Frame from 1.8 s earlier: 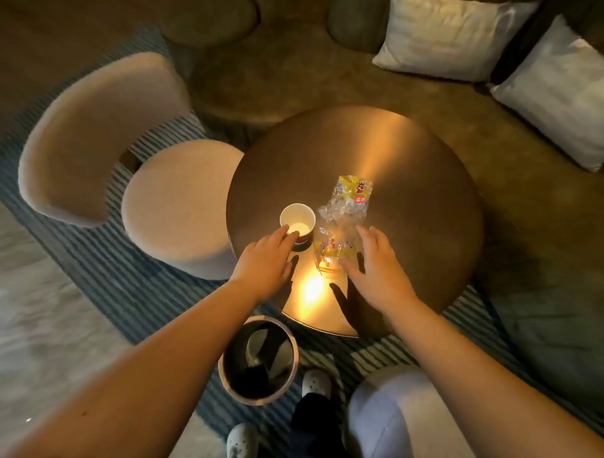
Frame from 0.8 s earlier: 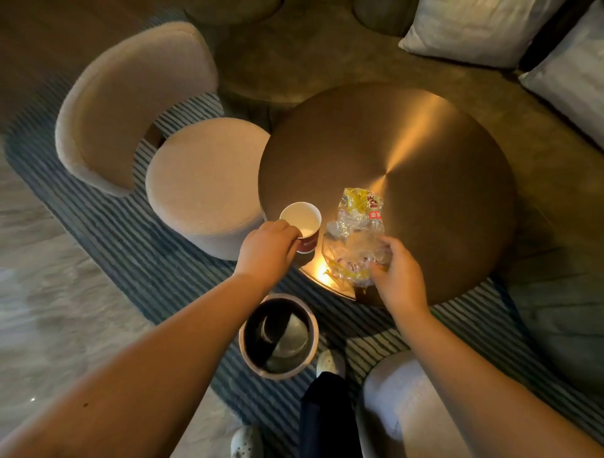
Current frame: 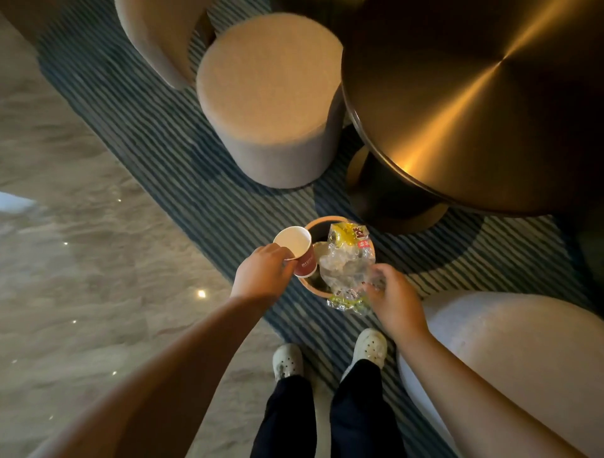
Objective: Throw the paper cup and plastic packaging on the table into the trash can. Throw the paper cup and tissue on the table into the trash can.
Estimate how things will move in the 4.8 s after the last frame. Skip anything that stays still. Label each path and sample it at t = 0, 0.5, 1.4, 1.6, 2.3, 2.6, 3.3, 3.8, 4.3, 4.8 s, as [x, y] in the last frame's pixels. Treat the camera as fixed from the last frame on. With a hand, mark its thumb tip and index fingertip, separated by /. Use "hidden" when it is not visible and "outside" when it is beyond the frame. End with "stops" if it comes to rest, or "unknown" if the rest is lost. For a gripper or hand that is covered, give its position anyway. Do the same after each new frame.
red paper cup: [297, 250] [321, 255] [314, 258] [314, 258] hidden hidden hidden hidden hidden hidden
clear and yellow plastic packaging: [347, 264] [348, 258] [332, 270] [332, 270] hidden hidden hidden hidden hidden hidden
left hand: [291, 258]/[291, 251] [319, 259]/[319, 258] [315, 251]/[315, 243] [293, 216]/[291, 193] unknown
right hand: [363, 282]/[368, 267] [354, 265]/[356, 253] [350, 250]/[353, 233] [331, 222]/[341, 188] unknown

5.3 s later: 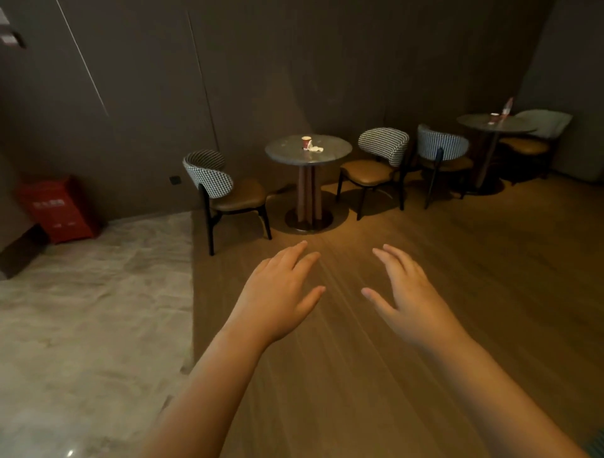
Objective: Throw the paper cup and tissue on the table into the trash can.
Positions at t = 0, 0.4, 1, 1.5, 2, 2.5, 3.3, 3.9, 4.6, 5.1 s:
red paper cup: [307, 143] [307, 143] [307, 143] [307, 143] [307, 143] [307, 143] [328, 123] [385, 114] [442, 158] [472, 236]
crumpled white tissue: [315, 148] [315, 148] [315, 148] [315, 148] [315, 148] [315, 148] [333, 125] [384, 116] [422, 168] [431, 249]
left hand: [325, 287]/[319, 248] [304, 169]/[298, 149] [305, 130]/[301, 119] [314, 125]/[311, 117] [306, 130]/[302, 123] [304, 139]/[305, 136] [325, 121]/[326, 122] [379, 114]/[380, 114] [439, 158]/[443, 157] [468, 233]/[472, 236]
right hand: [360, 287]/[374, 243] [327, 165]/[335, 142] [321, 137]/[328, 125] [328, 123]/[332, 118] [316, 134]/[319, 130] [315, 148]/[317, 147] [337, 125]/[337, 125] [388, 117]/[388, 117] [417, 167]/[418, 169] [417, 250]/[418, 251]

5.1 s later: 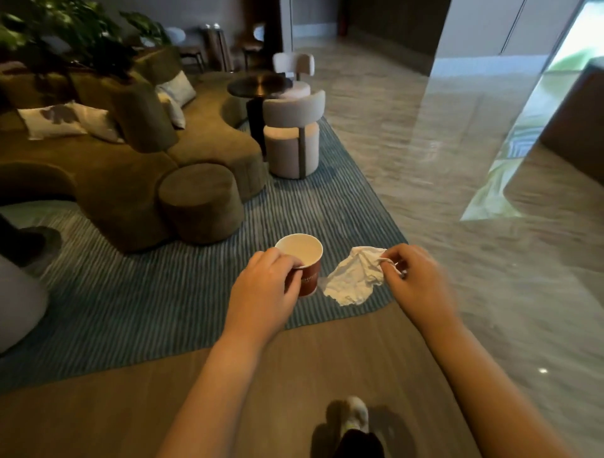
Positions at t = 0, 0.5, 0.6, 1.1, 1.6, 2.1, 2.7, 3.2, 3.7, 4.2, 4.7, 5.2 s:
red paper cup: [301, 263] [347, 139] [350, 130] [353, 80] [361, 61] [342, 51] [331, 46] [319, 53] [309, 72] [307, 97] [305, 109] [309, 68]
crumpled white tissue: [355, 275] [380, 141] [375, 131] [371, 84] [375, 65] [354, 53] [341, 48] [328, 54] [317, 71] [313, 95] [309, 107] [309, 66]
left hand: [297, 275]/[298, 266] [345, 144]/[346, 140] [348, 132]/[349, 129] [352, 82]/[352, 81] [359, 63]/[359, 63] [341, 53]/[340, 52] [330, 47]/[330, 46] [319, 53]/[318, 53] [309, 71]/[309, 71] [308, 97]/[308, 97] [306, 109]/[304, 110] [306, 65]/[303, 66]
right hand: [384, 262]/[382, 261] [397, 136]/[396, 136] [389, 126]/[387, 126] [381, 82]/[381, 82] [382, 66]/[381, 65] [359, 53]/[358, 54] [346, 48]/[346, 49] [331, 54]/[330, 54] [320, 71]/[320, 71] [316, 95]/[316, 95] [312, 107]/[312, 108] [309, 65]/[307, 64]

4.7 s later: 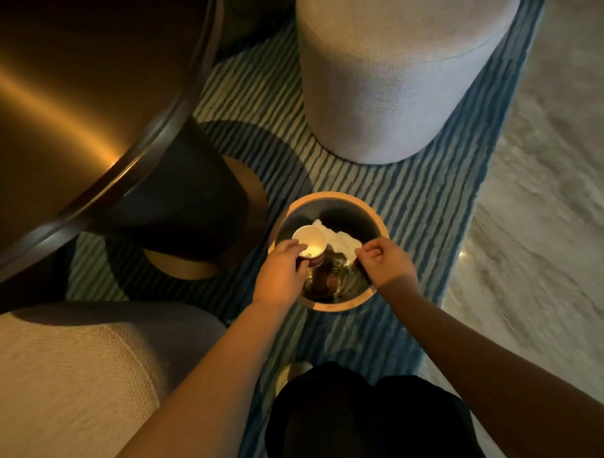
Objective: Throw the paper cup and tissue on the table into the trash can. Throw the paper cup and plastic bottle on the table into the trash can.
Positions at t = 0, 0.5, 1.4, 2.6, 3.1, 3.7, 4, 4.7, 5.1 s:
right hand: [356, 250]/[360, 249] outside unknown

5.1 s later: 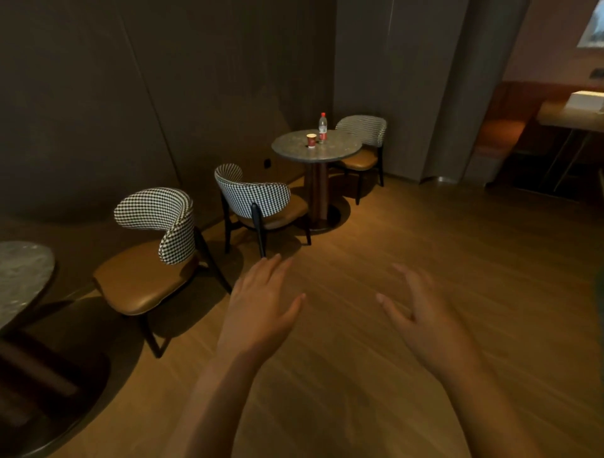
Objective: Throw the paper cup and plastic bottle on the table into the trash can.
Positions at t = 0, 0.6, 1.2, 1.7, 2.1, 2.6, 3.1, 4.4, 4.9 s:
red paper cup: [311, 141] [311, 141] [311, 141] [311, 141] [311, 141] [311, 141] [315, 137] [437, 96] [532, 156]
plastic bottle with red cap: [323, 128] [323, 128] [323, 128] [323, 128] [323, 128] [323, 128] [325, 127] [439, 113] [504, 195]
left hand: [305, 288]/[290, 246] [318, 161]/[309, 146] [331, 130]/[326, 120] [325, 115]/[319, 107] [317, 114]/[313, 111] [313, 135]/[312, 133] [314, 136]/[314, 135] [428, 99]/[431, 96] [515, 157]/[522, 154]
right hand: [375, 294]/[387, 256] [349, 163]/[357, 144] [358, 133]/[365, 120] [342, 112]/[344, 102] [328, 106]/[329, 98] [320, 115]/[321, 109] [328, 116]/[326, 113] [437, 97]/[449, 93] [516, 161]/[531, 159]

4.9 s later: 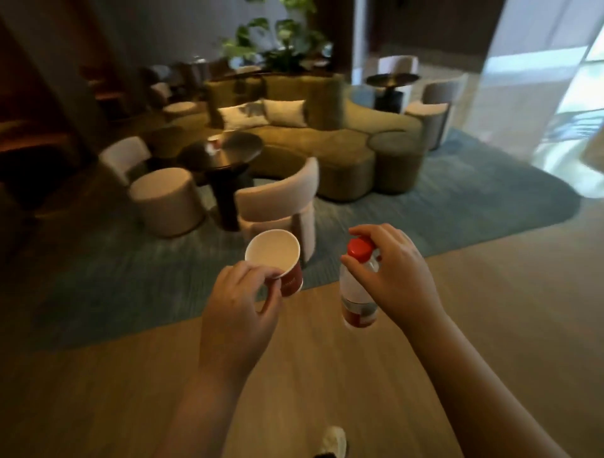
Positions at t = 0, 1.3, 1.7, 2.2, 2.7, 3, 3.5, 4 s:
red paper cup: [277, 261] [499, 92] [515, 71] [534, 61] [525, 55] [524, 40] [518, 36] [485, 40]
plastic bottle with red cap: [359, 286] [529, 111] [533, 88] [550, 81] [540, 65] [537, 53] [530, 47] [498, 48]
left hand: [277, 289]/[276, 275] [497, 97]/[497, 95] [514, 74]/[514, 73] [535, 63]/[536, 62] [525, 56]/[526, 55] [523, 41]/[524, 41] [517, 37]/[518, 37] [485, 41]/[486, 40]
right hand: [340, 260]/[349, 232] [534, 87]/[540, 79] [540, 66]/[543, 62] [555, 62]/[558, 57] [543, 51]/[544, 46] [541, 40]/[542, 35] [533, 35]/[534, 31] [500, 37]/[499, 35]

